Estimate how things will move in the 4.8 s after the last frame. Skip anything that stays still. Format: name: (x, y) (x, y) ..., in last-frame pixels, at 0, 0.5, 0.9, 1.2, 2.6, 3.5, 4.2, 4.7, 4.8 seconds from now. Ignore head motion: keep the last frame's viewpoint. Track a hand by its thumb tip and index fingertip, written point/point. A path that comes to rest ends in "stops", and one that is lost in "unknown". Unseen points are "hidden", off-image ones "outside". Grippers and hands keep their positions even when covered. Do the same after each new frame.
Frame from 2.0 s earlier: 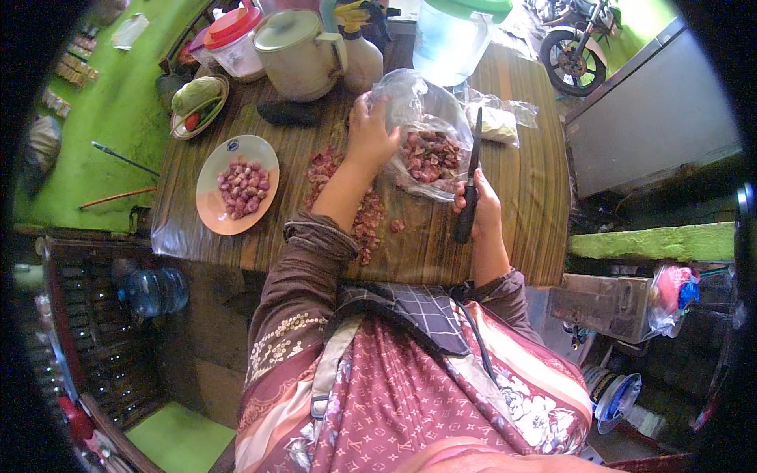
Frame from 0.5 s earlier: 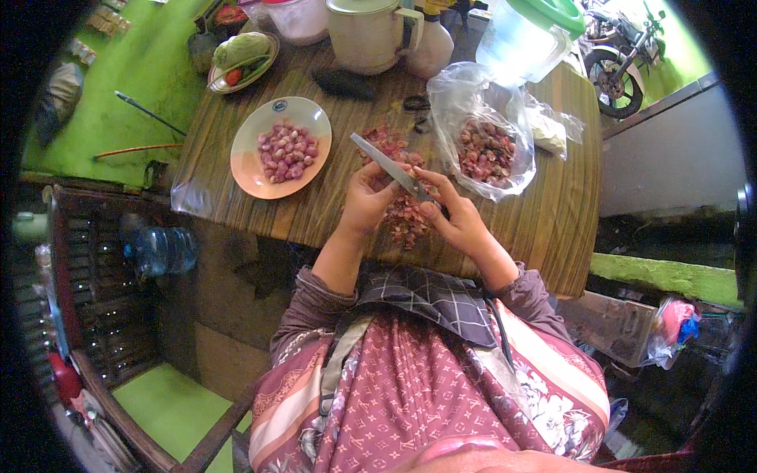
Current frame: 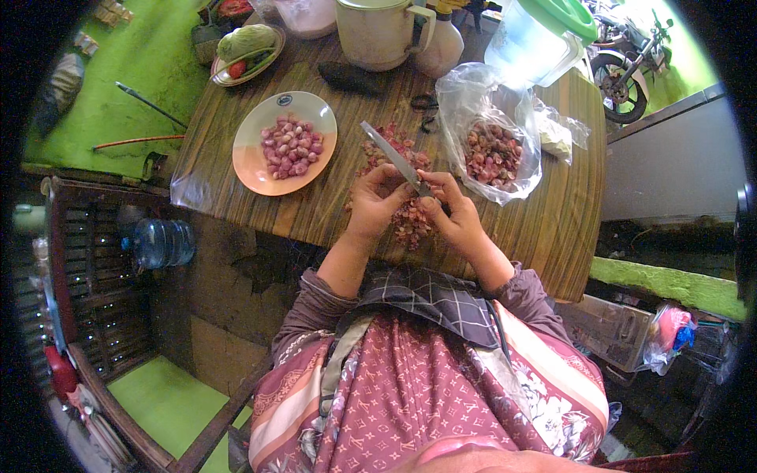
black-handled kitchen knife: (413, 176) (429, 184) (427, 187) (428, 188) (423, 203) (427, 187) stops
right hand: (426, 202)/(425, 174) (438, 190)/(423, 176) (435, 196)/(421, 170) (434, 196)/(423, 174) (425, 203)/(413, 181) (438, 191)/(421, 177) stops

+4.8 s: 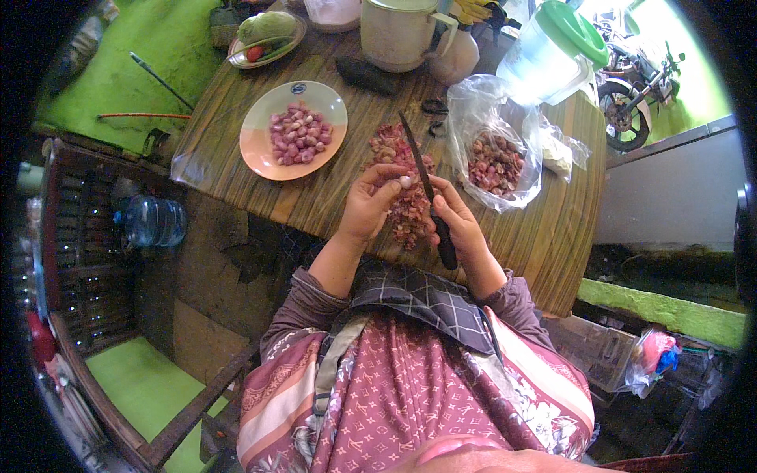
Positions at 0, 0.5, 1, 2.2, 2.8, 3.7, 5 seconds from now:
black-handled kitchen knife: (428, 190) (436, 193) (520, 193) (428, 175) (439, 182) (423, 188) (412, 192)
small purple shallot: hidden hidden hidden (419, 171) (425, 173) (414, 183) (405, 190)
left hand: (402, 183)/(405, 172) (309, 126)/(303, 113) (497, 139)/(502, 133) (425, 171)/(424, 159) (425, 175)/(424, 159) (419, 184)/(418, 170) (402, 194)/(408, 182)
right hand: (439, 196)/(424, 179) (440, 193)/(429, 181) (530, 200)/(517, 182) (434, 198)/(438, 167) (444, 187)/(437, 173) (427, 204)/(428, 173) (429, 217)/(421, 186)

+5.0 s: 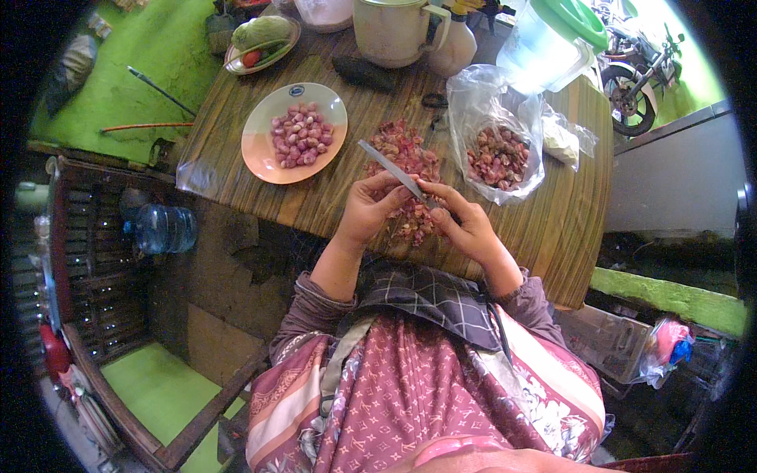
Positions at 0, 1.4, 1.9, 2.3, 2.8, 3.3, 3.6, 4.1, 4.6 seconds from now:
black-handled kitchen knife: (415, 189) (410, 193) (408, 189) (427, 188) (419, 197) (457, 178) (526, 184) (530, 187) (422, 188)
small purple shallot: hidden hidden hidden hidden hidden hidden hidden (497, 129) (399, 163)
left hand: (405, 192)/(411, 179) (404, 189)/(406, 174) (407, 190)/(407, 176) (402, 190)/(403, 173) (405, 191)/(400, 175) (358, 131)/(349, 106) (503, 139)/(503, 128) (504, 138)/(503, 123) (398, 175)/(393, 156)
right hand: (434, 213)/(424, 182) (427, 214)/(424, 178) (423, 211)/(421, 183) (436, 195)/(423, 179) (427, 201)/(415, 179) (468, 185)/(454, 169) (535, 190)/(523, 174) (538, 197)/(525, 178) (426, 197)/(417, 164)

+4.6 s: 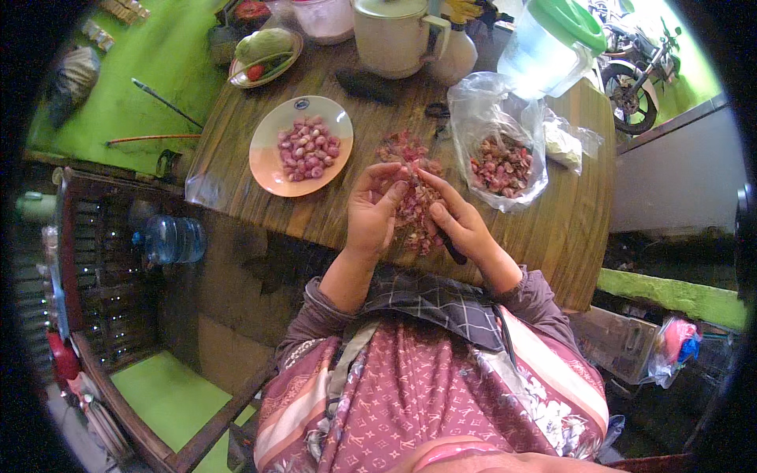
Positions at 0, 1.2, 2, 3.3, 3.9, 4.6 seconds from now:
black-handled kitchen knife: (427, 199) (414, 200) (362, 196) (358, 228) (415, 216) (419, 175)
small purple shallot: (405, 175) (409, 208) (306, 216) (346, 222) (406, 215) (400, 167)
left hand: (403, 187)/(398, 168) (410, 213)/(404, 197) (304, 223)/(303, 205) (347, 223)/(339, 212) (413, 211)/(409, 198) (402, 172)/(401, 159)
right hand: (431, 208)/(422, 175) (418, 215)/(415, 195) (374, 203)/(360, 197) (371, 243)/(359, 211) (422, 233)/(422, 201) (426, 175)/(415, 167)

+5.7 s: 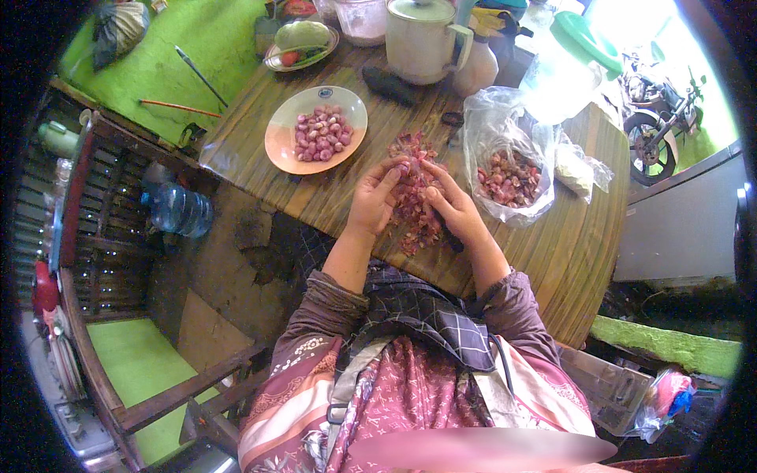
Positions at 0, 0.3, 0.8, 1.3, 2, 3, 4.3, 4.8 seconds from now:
black-handled kitchen knife: (423, 189) (416, 179) (425, 188) (440, 173) (442, 187) (434, 190) (454, 176) (432, 215)
small purple shallot: (402, 168) (404, 171) (405, 171) (398, 160) (421, 156) (412, 164) (386, 151) hidden
left hand: (396, 172)/(403, 160) (400, 175)/(408, 165) (397, 174)/(405, 163) (396, 169)/(398, 151) (417, 164)/(416, 146) (410, 171)/(412, 153) (385, 159)/(382, 142) (475, 146)/(483, 135)
right hand: (427, 192)/(423, 168) (422, 196)/(421, 166) (431, 187)/(421, 163) (445, 174)/(435, 157) (441, 186)/(431, 160) (435, 186)/(425, 167) (459, 168)/(451, 152) (423, 188)/(420, 175)

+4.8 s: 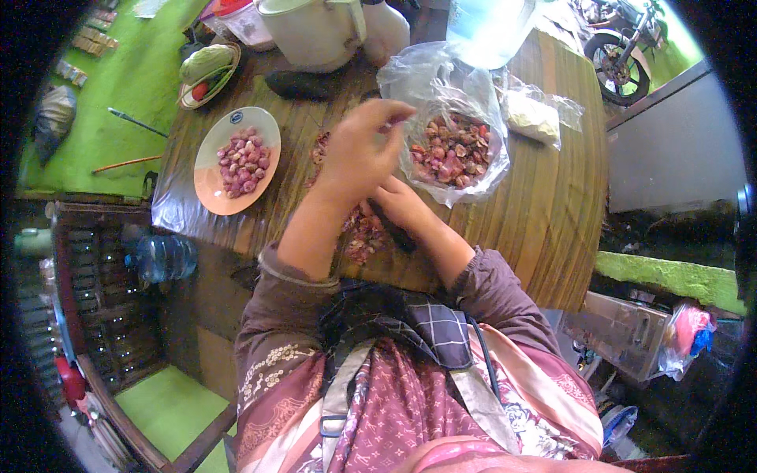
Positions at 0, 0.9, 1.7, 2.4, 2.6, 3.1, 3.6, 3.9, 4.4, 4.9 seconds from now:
black-handled kitchen knife: (378, 210) (378, 160) (362, 194) (370, 175) (362, 194) (352, 184) (363, 168) (375, 160) (338, 187) (358, 190)
small purple shallot: hidden (359, 143) (344, 176) (331, 169) (334, 166) (342, 175) (352, 172) (334, 170) (326, 172) (334, 174)
left hand: (394, 129)/(401, 112) (354, 156)/(348, 139) (341, 185)/(335, 172) (333, 176)/(326, 161) (334, 176)/(324, 160) (345, 178)/(337, 166) (350, 180)/(347, 161) (336, 180)/(335, 160) (329, 180)/(321, 164) (333, 180)/(324, 166)
right hand: (359, 186)/(356, 170) (385, 158)/(367, 147) (360, 188)/(348, 171) (372, 172)/(359, 159) (360, 190)/(346, 160) (359, 194)/(350, 170) (372, 171)/(360, 163) (378, 165)/(365, 152) (356, 203)/(344, 171) (359, 192)/(343, 171)

